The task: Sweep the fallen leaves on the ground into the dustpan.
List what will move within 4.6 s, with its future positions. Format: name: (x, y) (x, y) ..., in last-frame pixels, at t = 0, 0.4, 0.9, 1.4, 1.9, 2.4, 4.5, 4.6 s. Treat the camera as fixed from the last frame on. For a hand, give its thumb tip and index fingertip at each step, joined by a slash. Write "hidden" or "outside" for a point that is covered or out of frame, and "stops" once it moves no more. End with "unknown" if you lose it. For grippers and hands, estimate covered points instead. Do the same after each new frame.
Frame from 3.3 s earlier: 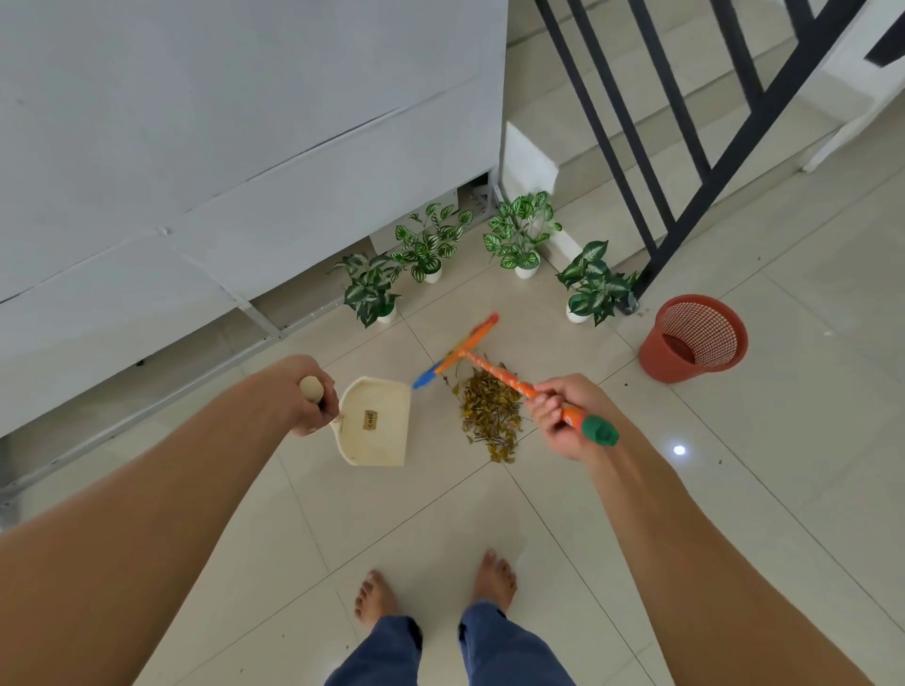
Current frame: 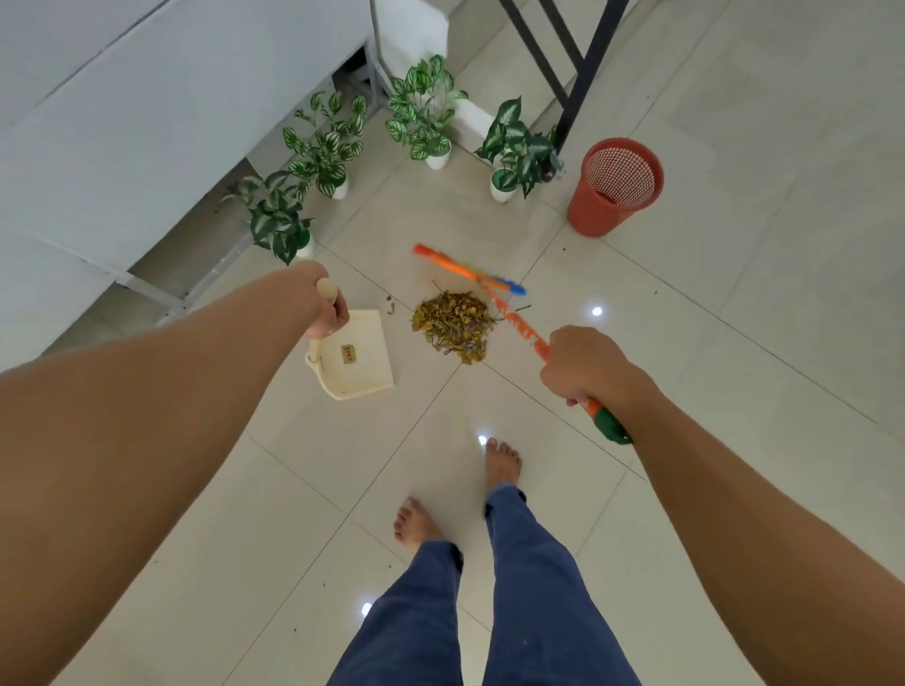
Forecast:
orange broom with green tip: (512, 315) (491, 337) (519, 348) (482, 338) (432, 366) (401, 373) (359, 369) (371, 374)
cream long-handled dustpan: (349, 354) (350, 357) (341, 362) (337, 362) (334, 365) (333, 367) hidden hidden
pile of dry leaves: (455, 324) (450, 329) (441, 335) (404, 339) (368, 366) (353, 377) hidden hidden
left hand: (392, 452)/(374, 458) (409, 463)/(390, 452) (429, 495)/(411, 478) (426, 499)/(407, 478) (417, 499)/(399, 480) (422, 501)/(406, 483) unknown
right hand: (560, 373)/(558, 373) (537, 382)/(538, 383) (537, 395)/(536, 398) (534, 397)/(537, 396) (493, 414)/(495, 413) (447, 422)/(444, 421) (383, 356)/(372, 359) (407, 367)/(395, 374)

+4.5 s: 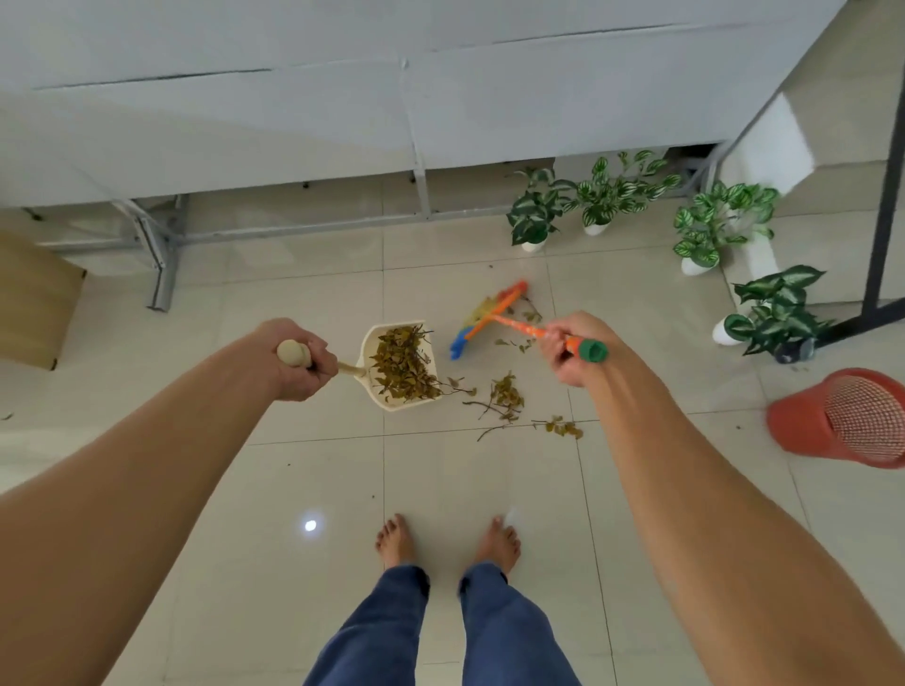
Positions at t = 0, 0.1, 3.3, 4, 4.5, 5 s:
orange broom with green tip: (519, 327) (525, 336) (561, 392) (633, 485) (560, 514) (528, 500)
right hand: (543, 332)/(532, 330) (552, 353)/(539, 351) (582, 413)/(576, 408) (643, 539)/(637, 535) (579, 558)/(573, 569) (551, 589)/(550, 598)

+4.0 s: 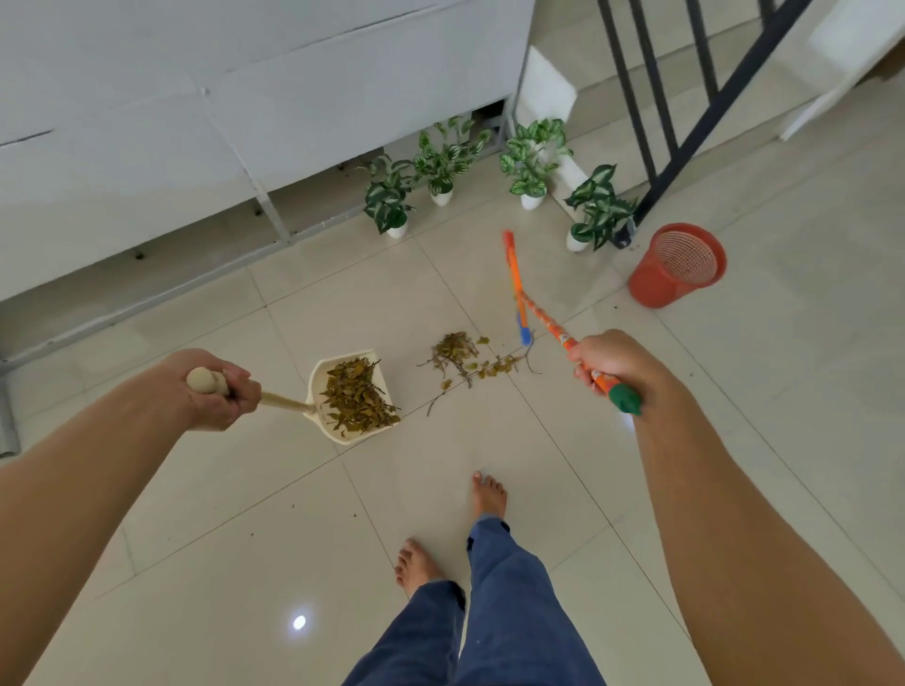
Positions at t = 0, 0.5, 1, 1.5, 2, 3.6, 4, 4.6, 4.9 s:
orange broom with green tip: (552, 325) (513, 379) (485, 381) (427, 409) (480, 383) (363, 397) (385, 389) (455, 437) (455, 463)
cream long-handled dustpan: (346, 397) (335, 406) (318, 403) (315, 402) (315, 404) (300, 418) (289, 454) (340, 538) (349, 556)
pile of dry leaves: (358, 396) (343, 406) (331, 400) (325, 401) (329, 403) (307, 416) (294, 451) (345, 533) (353, 549)
left hand: (389, 514)/(370, 524) (406, 488)/(391, 482) (412, 513)/(399, 499) (409, 516)/(396, 502) (400, 509)/(389, 492) (390, 501)/(383, 486) (352, 570)/(330, 559) (436, 614)/(435, 616) (410, 653)/(402, 659)
right hand: (576, 359)/(571, 359) (542, 404)/(541, 411) (532, 432)/(535, 440) (484, 446)/(486, 446) (511, 419)/(512, 425) (417, 441)/(415, 442) (441, 413)/(444, 416) (509, 447)/(516, 448) (507, 466)/(514, 465)

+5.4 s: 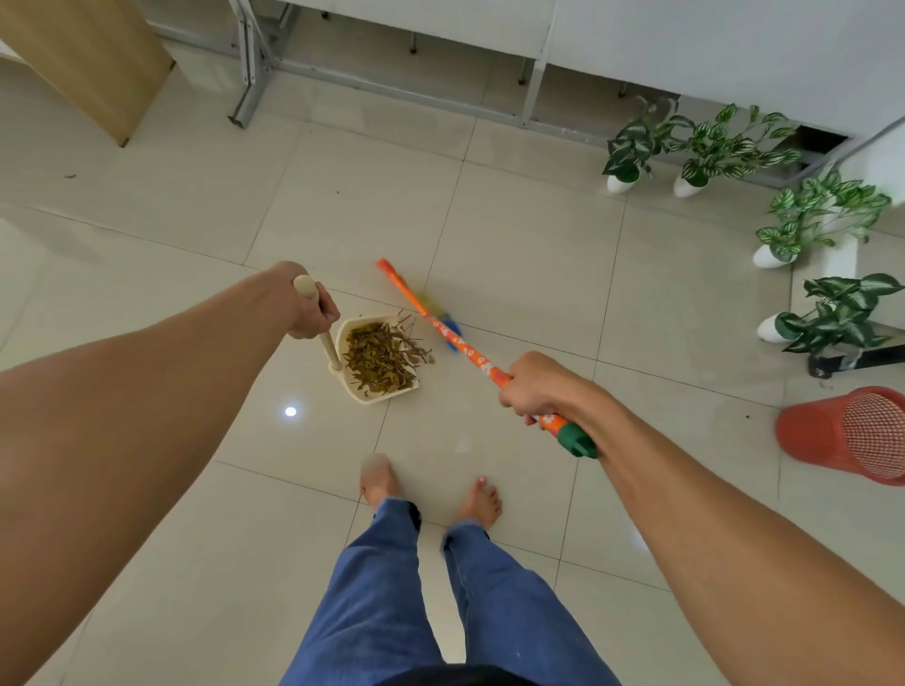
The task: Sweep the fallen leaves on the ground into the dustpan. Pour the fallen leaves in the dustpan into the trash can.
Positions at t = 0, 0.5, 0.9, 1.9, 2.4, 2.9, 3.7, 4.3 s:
orange broom with green tip: (472, 355) (472, 358) (469, 354) (573, 307) (689, 338) (784, 479) outside outside
cream long-handled dustpan: (373, 358) (372, 354) (376, 357) (463, 298) (581, 276) (672, 356) outside outside
pile of dry leaves: (382, 356) (378, 356) (377, 358) (445, 290) (540, 268) (632, 324) (868, 482) outside
left hand: (323, 315)/(321, 304) (318, 288)/(319, 282) (314, 299)/(314, 292) (369, 267)/(374, 250) (497, 227)/(501, 205) (616, 262)/(631, 235) outside outside
right hand: (511, 397)/(514, 403) (517, 409)/(515, 410) (523, 399)/(520, 404) (603, 354)/(605, 359) (706, 395)/(700, 409) (779, 544)/(767, 556) outside outside

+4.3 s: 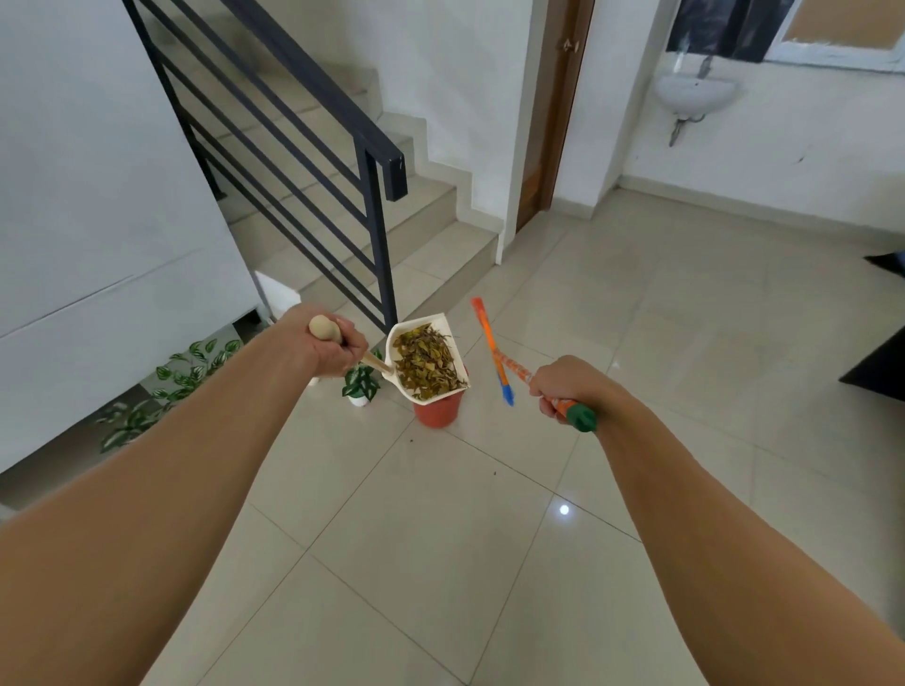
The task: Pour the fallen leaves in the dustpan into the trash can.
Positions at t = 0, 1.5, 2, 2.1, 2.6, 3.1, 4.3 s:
orange broom with green tip: (519, 371) (530, 306) (539, 298) (540, 298) (560, 300) (562, 328) (554, 382)
cream long-handled dustpan: (421, 361) (471, 304) (468, 295) (468, 296) (475, 293) (453, 328) (452, 441)
pile of dry leaves: (427, 362) (478, 319) (439, 394) stops
left hand: (347, 333)/(344, 322) (454, 335)/(458, 330) (459, 325)/(457, 328) (459, 325)/(453, 330) (465, 323)/(457, 324) (413, 346)/(415, 340) (411, 415)/(411, 411)
right hand: (545, 391)/(541, 397) (547, 323)/(542, 322) (558, 310)/(552, 309) (558, 306)/(556, 305) (579, 306)/(574, 305) (585, 339)/(576, 337) (580, 391)/(579, 400)

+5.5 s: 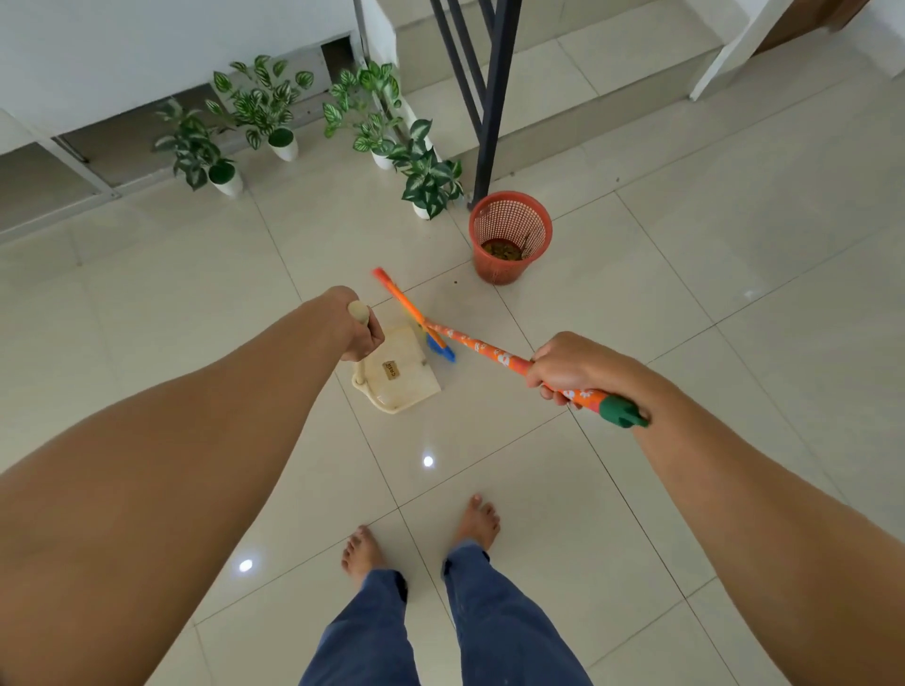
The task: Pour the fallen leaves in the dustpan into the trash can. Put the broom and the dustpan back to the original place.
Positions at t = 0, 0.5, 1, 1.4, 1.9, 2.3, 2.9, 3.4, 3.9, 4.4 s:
orange broom with green tip: (481, 348) (472, 361) (534, 345) (643, 253) (688, 215) (685, 210) (301, 374) outside outside outside
cream long-handled dustpan: (392, 369) (385, 363) (370, 350) (481, 193) (577, 135) (562, 145) (176, 311) outside outside outside
right hand: (532, 384)/(534, 390) (516, 403)/(514, 409) (580, 401)/(578, 404) (665, 300)/(659, 307) (705, 249)/(708, 243) (701, 236)/(698, 231) (329, 398)/(318, 372) outside outside outside

